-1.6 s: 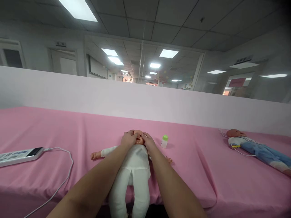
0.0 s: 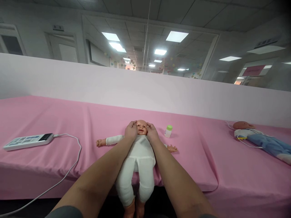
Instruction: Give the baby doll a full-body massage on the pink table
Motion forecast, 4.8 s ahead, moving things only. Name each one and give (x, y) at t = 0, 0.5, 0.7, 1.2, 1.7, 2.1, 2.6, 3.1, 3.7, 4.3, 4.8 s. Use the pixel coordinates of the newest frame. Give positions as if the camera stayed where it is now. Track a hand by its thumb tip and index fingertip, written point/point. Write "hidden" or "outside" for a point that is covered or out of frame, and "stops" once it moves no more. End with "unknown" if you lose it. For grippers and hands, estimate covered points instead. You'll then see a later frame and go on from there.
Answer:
left hand: (135, 124)/(137, 122) (139, 124)/(136, 120) (137, 123)/(136, 120) (137, 124)/(136, 120) (135, 124)/(137, 121) (137, 124)/(135, 120) (136, 124)/(136, 120) (138, 124)/(136, 121) (136, 124)/(135, 121) (135, 124)/(136, 122) (140, 132)/(134, 123)
right hand: (146, 125)/(146, 123) (143, 125)/(147, 122) (145, 124)/(146, 122) (144, 125)/(146, 122) (147, 124)/(146, 122) (143, 125)/(145, 121) (146, 124)/(147, 122) (142, 125)/(146, 122) (143, 125)/(146, 122) (146, 124)/(144, 124) (140, 133)/(144, 124)

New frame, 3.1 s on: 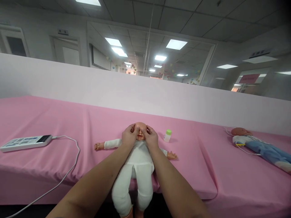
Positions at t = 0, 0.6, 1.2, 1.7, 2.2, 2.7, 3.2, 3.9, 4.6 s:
left hand: (138, 128)/(136, 124) (136, 128)/(135, 124) (135, 128)/(136, 126) (139, 136)/(134, 126) (138, 134)/(133, 127) (133, 131)/(133, 127) (138, 135)/(133, 127) (136, 134)/(133, 127) (137, 132)/(133, 128)
right hand: (142, 129)/(146, 126) (143, 129)/(146, 126) (146, 128)/(144, 128) (139, 137)/(144, 128) (140, 135)/(144, 128) (144, 131)/(144, 128) (139, 136)/(143, 128) (142, 132)/(144, 128) (142, 132)/(143, 128)

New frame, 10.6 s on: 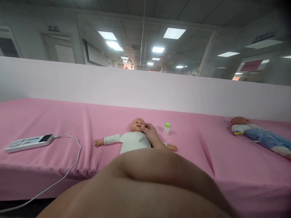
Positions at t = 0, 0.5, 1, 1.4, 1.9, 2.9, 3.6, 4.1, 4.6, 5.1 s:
right hand: (144, 126)/(146, 125) (144, 126)/(146, 125) (144, 126)/(144, 125) (143, 126)/(145, 124) (145, 129)/(147, 122) (166, 129)/(170, 121) (165, 132)/(166, 122) (149, 133)/(150, 124) (100, 172)/(113, 133) (94, 180)/(107, 137)

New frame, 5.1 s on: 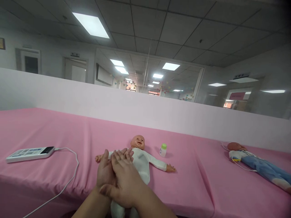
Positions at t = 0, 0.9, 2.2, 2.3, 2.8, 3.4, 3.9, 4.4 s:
right hand: (95, 198)/(110, 153) outside/(114, 172) (134, 167)/(137, 153) (137, 164)/(141, 152) (143, 162)/(144, 153) (143, 163)/(143, 155) (133, 166)/(133, 156) (144, 158)/(143, 153)

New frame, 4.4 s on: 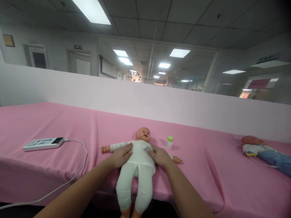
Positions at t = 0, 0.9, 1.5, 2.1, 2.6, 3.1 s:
left hand: (134, 153)/(134, 147) (138, 146)/(140, 142) (135, 145)/(136, 141) (135, 146)/(135, 141) (137, 155)/(140, 148) (145, 152)/(148, 145)
right hand: (148, 150)/(148, 145) (149, 151)/(147, 144) (131, 180)/(130, 160) (148, 147)/(146, 143) stops

